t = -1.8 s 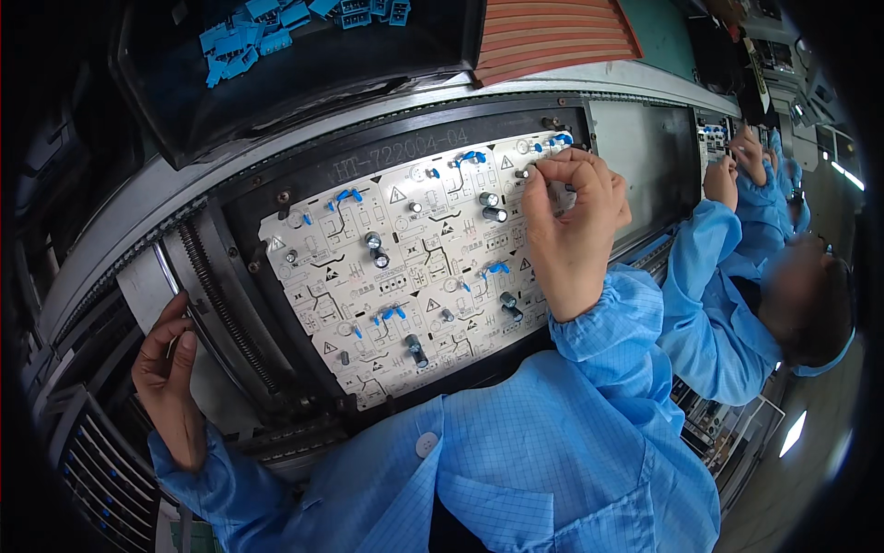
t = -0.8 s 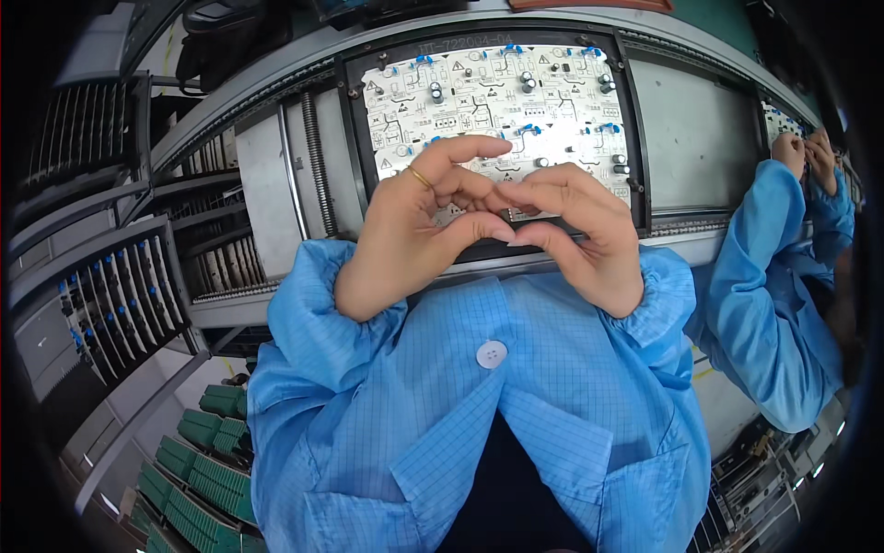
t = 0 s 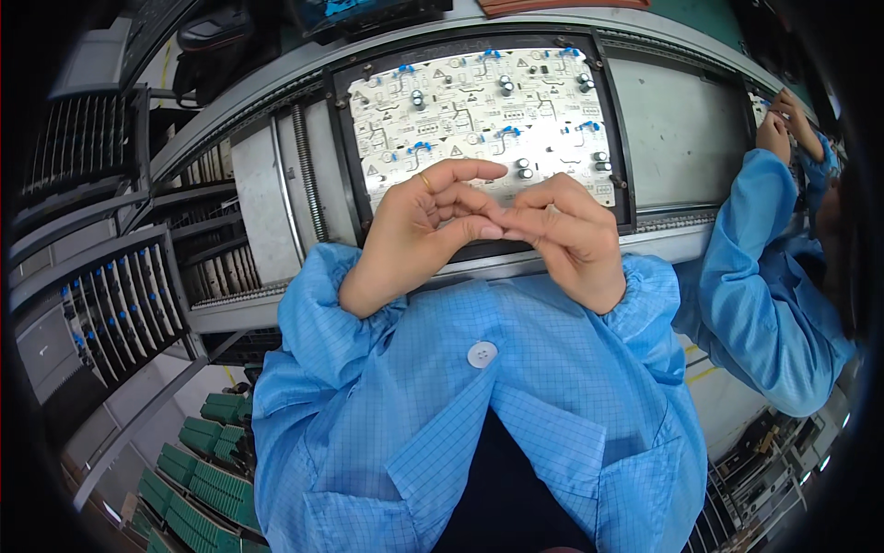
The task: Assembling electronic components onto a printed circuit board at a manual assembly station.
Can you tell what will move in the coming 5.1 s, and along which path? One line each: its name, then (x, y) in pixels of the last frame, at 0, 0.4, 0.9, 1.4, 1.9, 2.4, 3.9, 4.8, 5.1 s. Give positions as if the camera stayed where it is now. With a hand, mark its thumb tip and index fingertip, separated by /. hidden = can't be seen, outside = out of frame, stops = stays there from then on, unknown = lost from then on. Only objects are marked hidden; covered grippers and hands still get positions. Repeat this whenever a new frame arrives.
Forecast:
small black capacitor: (495, 217) (595, 184) (585, 152) (578, 157) (575, 156) (576, 156) (573, 150) (573, 150) hidden
small black capacitor: hidden hidden hidden hidden hidden hidden hidden (493, 50) (485, 82)
left hand: (496, 230)/(502, 171) (357, 168)/(341, 127) (351, 177)/(349, 137) (342, 183)/(341, 154) (339, 187)/(341, 163) (340, 188)/(342, 166) (339, 190)/(346, 168) (348, 216)/(357, 160) (344, 207)/(353, 165)
right hand: (525, 226)/(506, 212) (603, 188)/(602, 170) (590, 150)/(592, 150) (582, 148)/(584, 155) (580, 149)/(580, 155) (578, 149)/(581, 155) outside (508, 23)/(513, 20) (486, 76)/(495, 85)

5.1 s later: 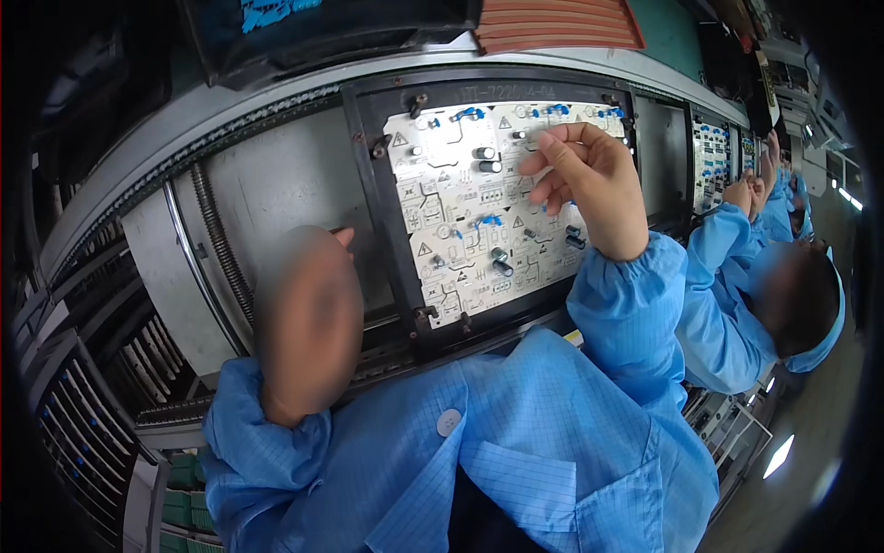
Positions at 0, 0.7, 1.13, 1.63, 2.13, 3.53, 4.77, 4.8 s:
left hand: (345, 295)/(347, 233) (342, 305)/(349, 255) (335, 307)/(344, 257) (329, 306)/(340, 257) (330, 305)/(339, 260) (325, 308)/(337, 264) (306, 294)/(314, 252) (303, 294)/(311, 253)
right hand: (547, 135)/(541, 140) (546, 125)/(542, 137) (533, 136)/(538, 141) (527, 136)/(535, 142) (529, 137)/(533, 143) (534, 135)/(537, 139) outside outside

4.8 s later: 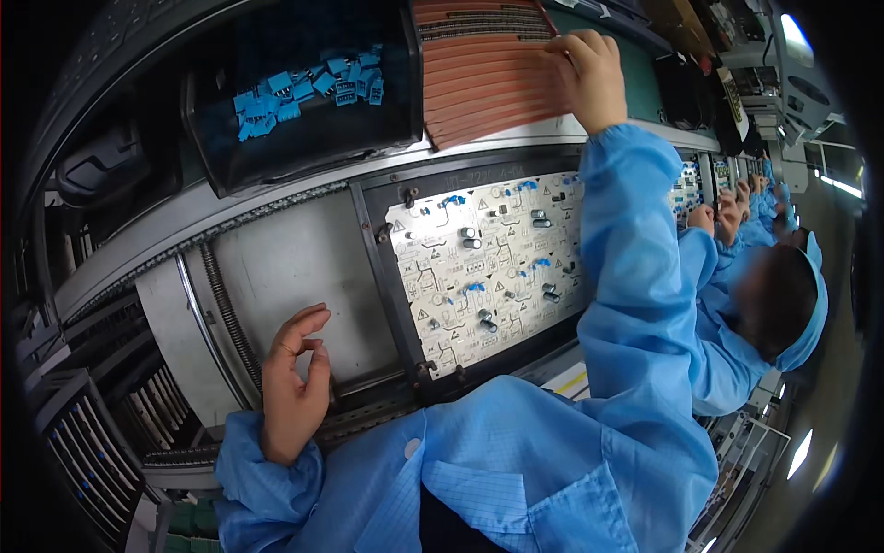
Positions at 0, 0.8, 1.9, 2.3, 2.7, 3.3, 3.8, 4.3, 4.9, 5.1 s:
small black capacitor: hidden hidden hidden hidden hidden hidden hidden hidden (492, 50) (491, 155)
right hand: (550, 54)/(551, 47) (564, 137)/(559, 125) (529, 279)/(527, 280) (521, 286)/(527, 283) (521, 284)/(529, 280) (573, 73)/(573, 65) (528, 23)/(525, 17) (546, 80)/(547, 71) (507, 57)/(509, 51) (498, 161)/(490, 150)

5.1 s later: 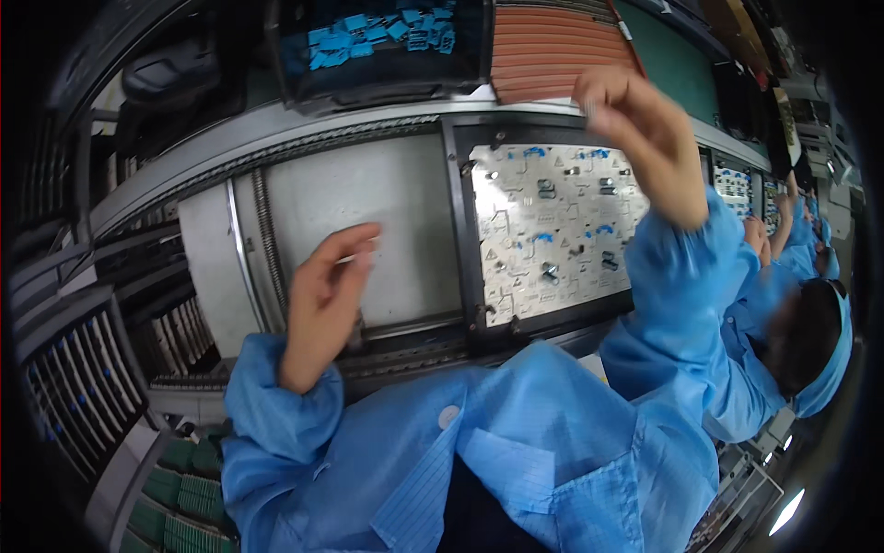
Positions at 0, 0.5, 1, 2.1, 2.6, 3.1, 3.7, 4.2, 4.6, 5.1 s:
small black capacitor: (583, 108) (536, 287) (525, 303) (524, 169) (526, 172) (527, 171) (522, 173) stops
left hand: (370, 261)/(380, 227) (531, 310)/(547, 288) (516, 312)/(521, 283) (350, 279)/(360, 269) (356, 293)/(364, 280) (351, 291)/(361, 282) stops
right hand: (589, 113)/(582, 104) (557, 301)/(525, 292) (532, 317)/(536, 296) (536, 177)/(531, 163) (536, 178)/(531, 164) (535, 178)/(529, 161) (531, 178)/(524, 162) (522, 179)/(525, 169) (522, 181)/(532, 175) (522, 179)/(531, 176)

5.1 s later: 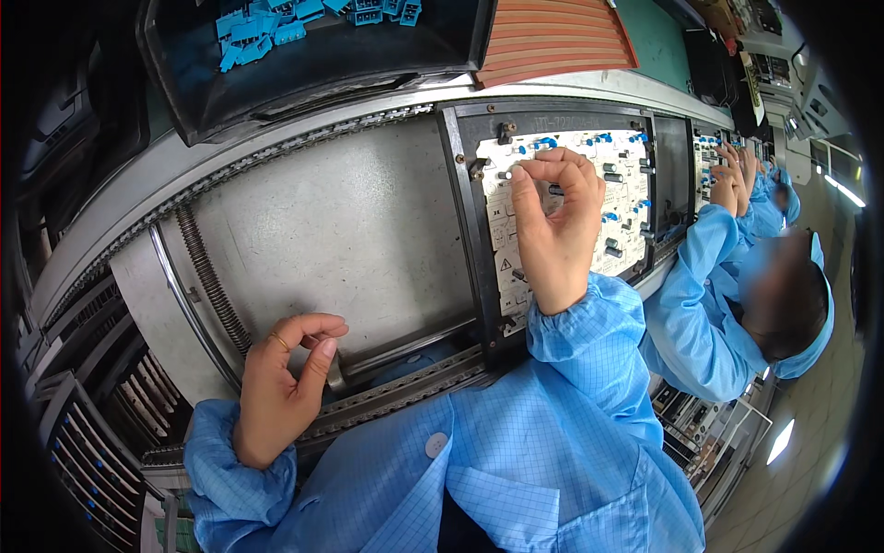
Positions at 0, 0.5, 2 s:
left hand: (332, 342)/(336, 326) (328, 342)/(335, 326) (312, 321)/(317, 307)
right hand: (517, 177)/(527, 173) (520, 176)/(530, 171) outside

